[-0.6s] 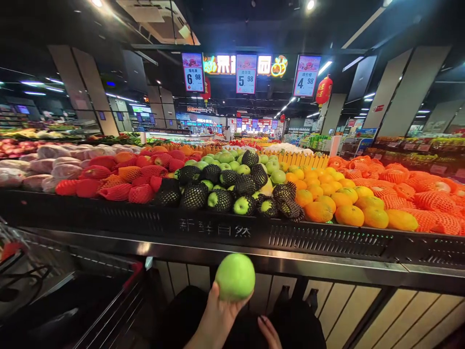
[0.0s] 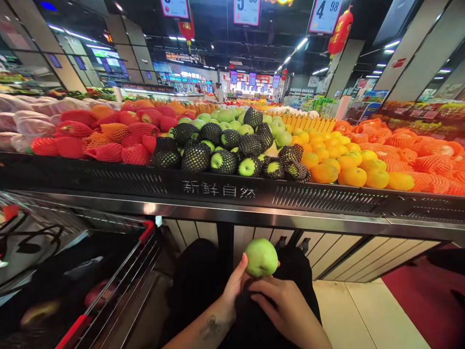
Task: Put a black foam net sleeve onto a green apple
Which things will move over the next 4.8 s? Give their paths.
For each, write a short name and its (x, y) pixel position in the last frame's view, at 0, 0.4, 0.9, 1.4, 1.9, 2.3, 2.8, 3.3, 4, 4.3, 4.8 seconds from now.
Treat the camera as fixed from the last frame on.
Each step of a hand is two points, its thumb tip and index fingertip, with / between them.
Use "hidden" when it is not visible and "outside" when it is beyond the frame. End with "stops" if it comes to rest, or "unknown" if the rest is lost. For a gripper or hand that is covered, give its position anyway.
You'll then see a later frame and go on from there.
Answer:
green apple: (261, 258) (263, 262) (262, 271) (260, 263) (253, 279) (260, 266) (265, 267) (269, 268) (249, 252) (255, 257) (262, 269)
black foam net sleeve: hidden (257, 292) (273, 286) (270, 279) (261, 277) (255, 271) (264, 268) (269, 269) (253, 256) (256, 257) (261, 262)
left hand: (245, 251)/(272, 264) (251, 271)/(266, 264) (269, 290)/(267, 261) (258, 260)/(257, 246) (258, 252)/(252, 260) (250, 251)/(248, 253) (254, 251)/(254, 261) (271, 279)/(264, 254) (242, 245)/(252, 244) (247, 249)/(255, 250) (261, 270)/(261, 254)
right hand: (253, 297)/(243, 294) (262, 276)/(264, 272) (274, 254)/(269, 257) (275, 246)/(260, 247) (268, 257)/(253, 262) (273, 251)/(256, 256) unknown

